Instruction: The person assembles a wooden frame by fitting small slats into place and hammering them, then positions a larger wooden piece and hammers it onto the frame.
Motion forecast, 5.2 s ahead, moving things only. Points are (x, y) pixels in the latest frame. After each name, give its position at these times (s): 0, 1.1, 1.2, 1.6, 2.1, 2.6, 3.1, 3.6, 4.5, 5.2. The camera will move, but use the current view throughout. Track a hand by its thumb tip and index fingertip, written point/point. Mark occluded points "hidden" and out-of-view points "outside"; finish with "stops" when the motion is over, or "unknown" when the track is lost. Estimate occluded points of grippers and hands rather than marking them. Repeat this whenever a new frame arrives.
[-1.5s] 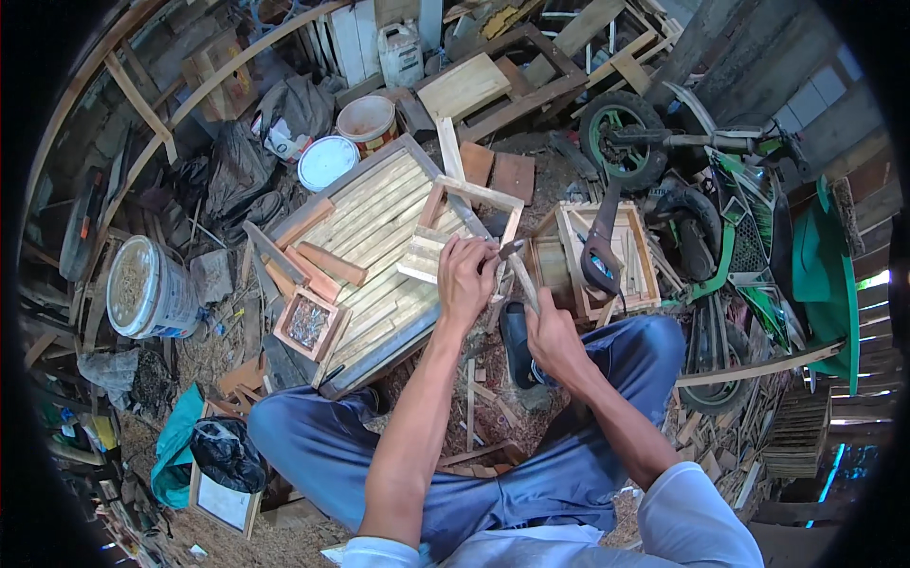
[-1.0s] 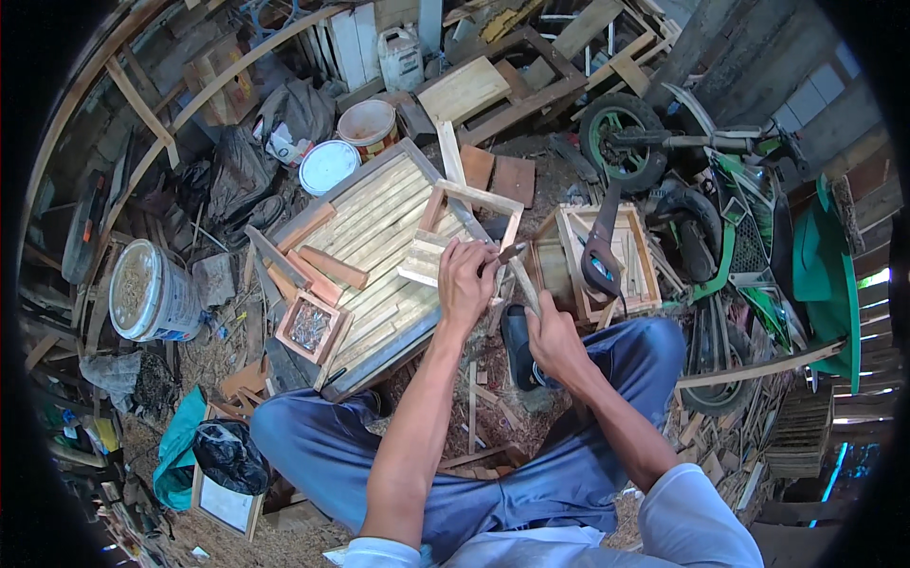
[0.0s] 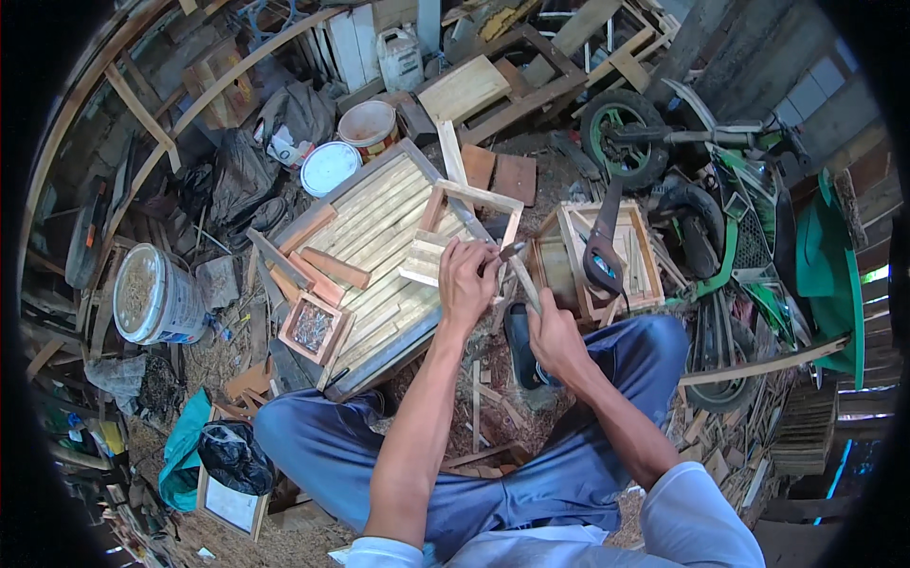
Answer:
claw hammer with wooden handle: (525, 280) (525, 278) (525, 282) (538, 281) (543, 283) (536, 273) (527, 285) (527, 286) (535, 287) (552, 280)
left hand: (499, 255)/(495, 250) (492, 252)/(486, 249) (494, 250)/(489, 248) (492, 248)/(487, 243) (483, 211)/(479, 198) (489, 211)/(476, 184) (481, 209)/(475, 184) unknown
right hand: (532, 303)/(542, 298) (522, 298)/(529, 291) (523, 303)/(532, 291) (531, 309)/(540, 290) (539, 312)/(549, 299) (534, 314)/(543, 312) (531, 322)/(542, 322) (535, 319)/(547, 320) stops

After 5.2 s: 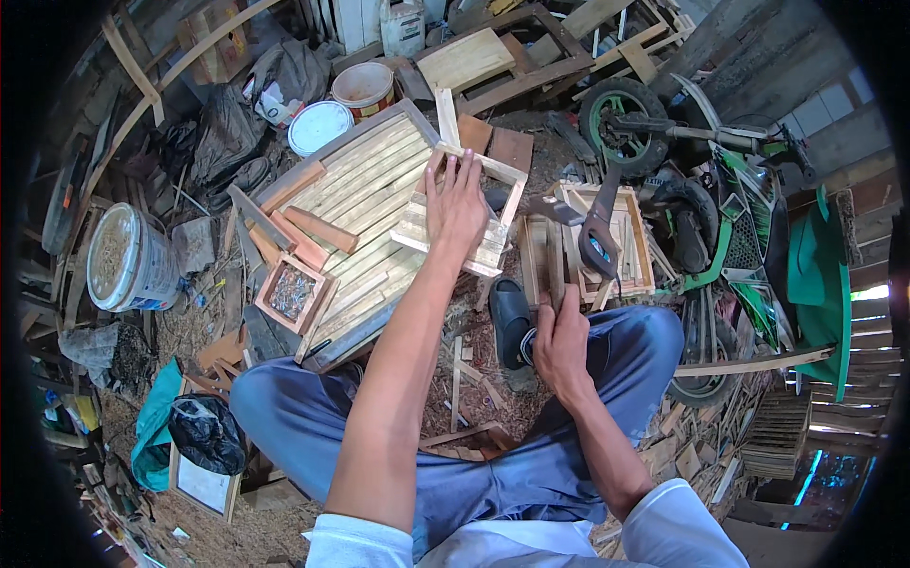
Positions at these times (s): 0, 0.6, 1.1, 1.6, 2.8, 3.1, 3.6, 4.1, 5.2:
claw hammer with wooden handle: (555, 258) (514, 283) (526, 275) (537, 252) (529, 260) (528, 259) (554, 248) (534, 258) (569, 246)
right hand: (539, 299)/(551, 299) (539, 303)/(551, 297) (544, 299)/(554, 291) (545, 288)/(555, 292) (543, 291)/(553, 294) (542, 289)/(552, 293) (546, 288)/(556, 291) (542, 291)/(551, 294) (549, 283)/(558, 289)

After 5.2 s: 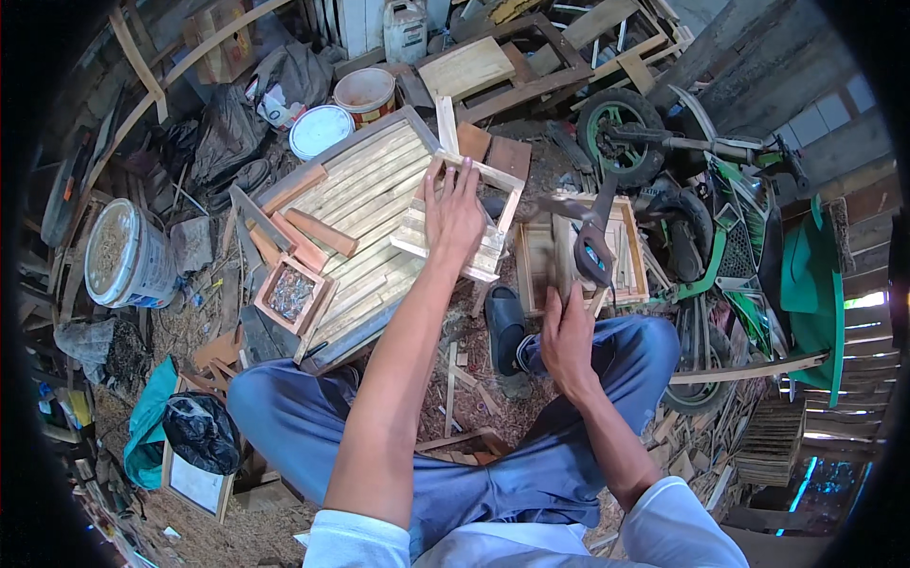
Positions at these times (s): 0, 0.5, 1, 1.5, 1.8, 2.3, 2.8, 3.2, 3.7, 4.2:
claw hammer with wooden handle: (563, 253) (525, 263) (551, 257) (525, 263) (533, 256) (557, 256) (527, 260) (541, 248) (523, 265) (534, 251)

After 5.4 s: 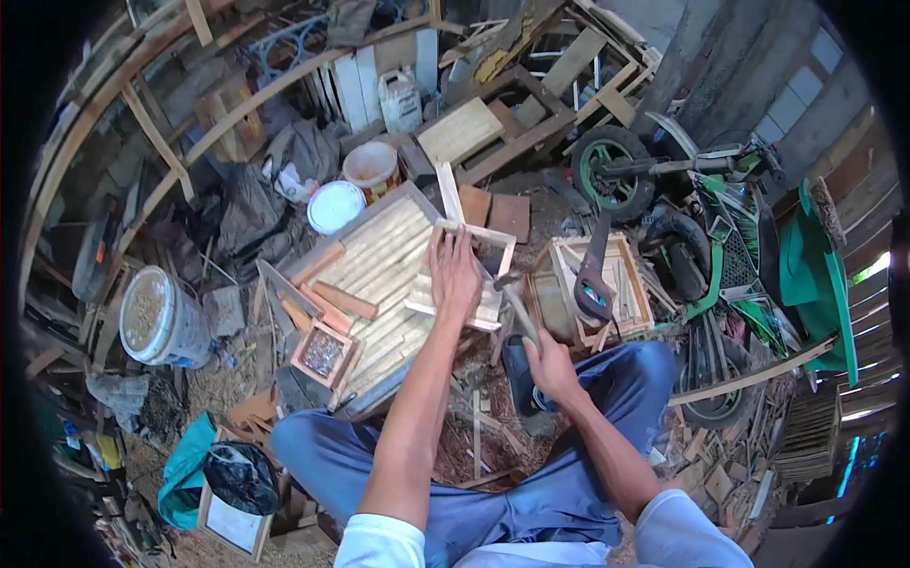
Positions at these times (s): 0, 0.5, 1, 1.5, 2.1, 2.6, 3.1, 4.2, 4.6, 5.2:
claw hammer with wooden handle: (522, 312) (544, 277) (553, 265) (505, 289) (516, 299) (529, 288) (517, 283) (504, 272) (424, 317) (429, 317)
small slatted wooden frame: (462, 275) (467, 269) (438, 257) (445, 305) (429, 335) (435, 320) (436, 298) (449, 290) stops
left hand: (469, 251)/(465, 228) (500, 289)/(489, 273) (477, 277)/(465, 273) (432, 257)/(434, 269) (385, 296)/(378, 286) (386, 301)/(382, 296) (407, 309)/(401, 301) (428, 346)/(422, 318) (378, 369)/(379, 359) (381, 364)/(380, 354)
right hand: (526, 338)/(534, 333) (535, 299)/(537, 300) (535, 285)/(541, 289) (471, 319)/(495, 307) (483, 332)/(501, 310) (492, 318)/(507, 309) (488, 318)/(500, 303) (490, 299)/(495, 288) (430, 343)/(439, 332) (432, 345)/(439, 337)

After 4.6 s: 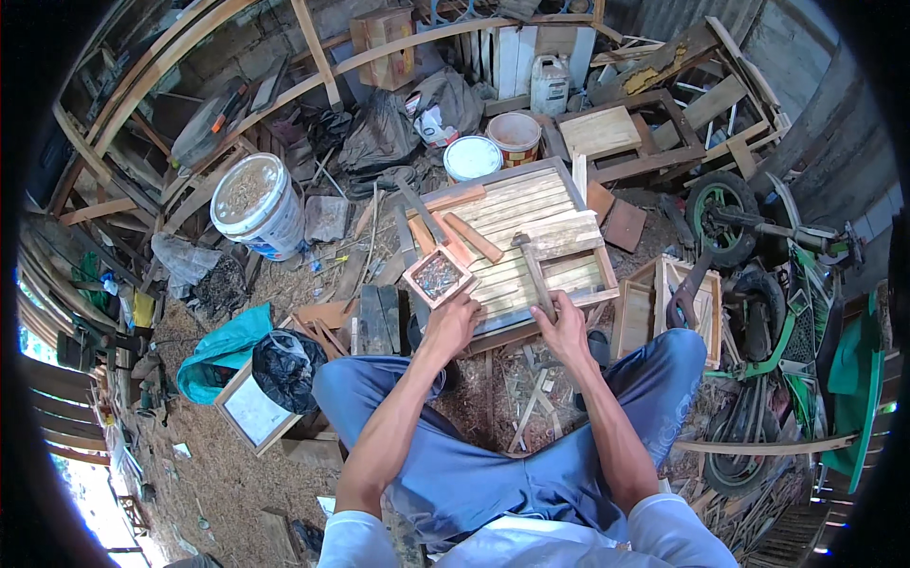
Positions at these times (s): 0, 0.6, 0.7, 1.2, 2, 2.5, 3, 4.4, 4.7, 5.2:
claw hammer with wooden handle: (537, 278) (541, 279) (541, 278) (546, 280) (616, 239) (630, 237) (624, 240) (622, 240) (591, 248) (538, 260)
thin wooden slat: hidden hidden hidden hidden (570, 270) (568, 261) (568, 265) (564, 267) (529, 265) (500, 279)
left hand: (476, 312)/(479, 304) (479, 308)/(481, 299) (482, 308)/(483, 298) (482, 293)/(486, 286) (552, 274)/(556, 265) (533, 262)/(529, 259) (534, 284)/(530, 271) (531, 292)/(523, 274) (492, 264)/(488, 250) (430, 324)/(419, 320)
right hand: (535, 303)/(545, 296) (535, 305)/(542, 301) (535, 306)/(542, 301) (540, 306)/(547, 302) (591, 260)/(603, 253) (605, 253)/(613, 252) (606, 262)/(608, 256) (606, 263)/(606, 259) (566, 272)/(576, 267) (531, 290)/(535, 284)

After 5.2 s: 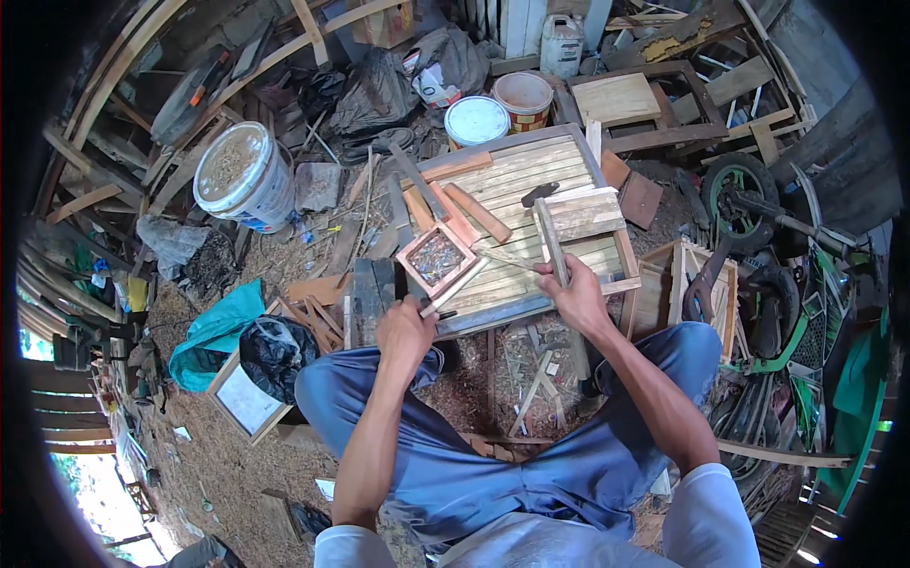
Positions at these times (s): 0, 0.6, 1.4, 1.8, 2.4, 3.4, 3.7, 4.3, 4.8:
claw hammer with wooden handle: (550, 241) (560, 232) (559, 227) (657, 223) (646, 226) (649, 226) (646, 226) (632, 246) (630, 247)
small slatted wooden frame: (587, 241) (587, 241) (587, 241) (587, 241) (587, 241) (583, 243) (582, 242) (570, 263) (568, 263)
thin wooden slat: (506, 261) (511, 266) (503, 276) (577, 245) (578, 245) (582, 246) (581, 244) (566, 265) (565, 265)
left hand: (428, 310)/(415, 305) (427, 310)/(413, 299) (462, 287)/(459, 284) (539, 252)/(538, 245) (536, 248)/(528, 238) (535, 265)/(514, 236) (541, 271)/(521, 235) (525, 281)/(509, 249) (527, 270)/(519, 262)
right hand: (541, 275)/(546, 268) (545, 261)/(553, 256) (548, 260)/(554, 255) (631, 236)/(636, 233) (625, 242)/(631, 236) (625, 243)/(631, 238) (626, 248)/(631, 239) (616, 275)/(620, 266) (606, 264)/(616, 260)

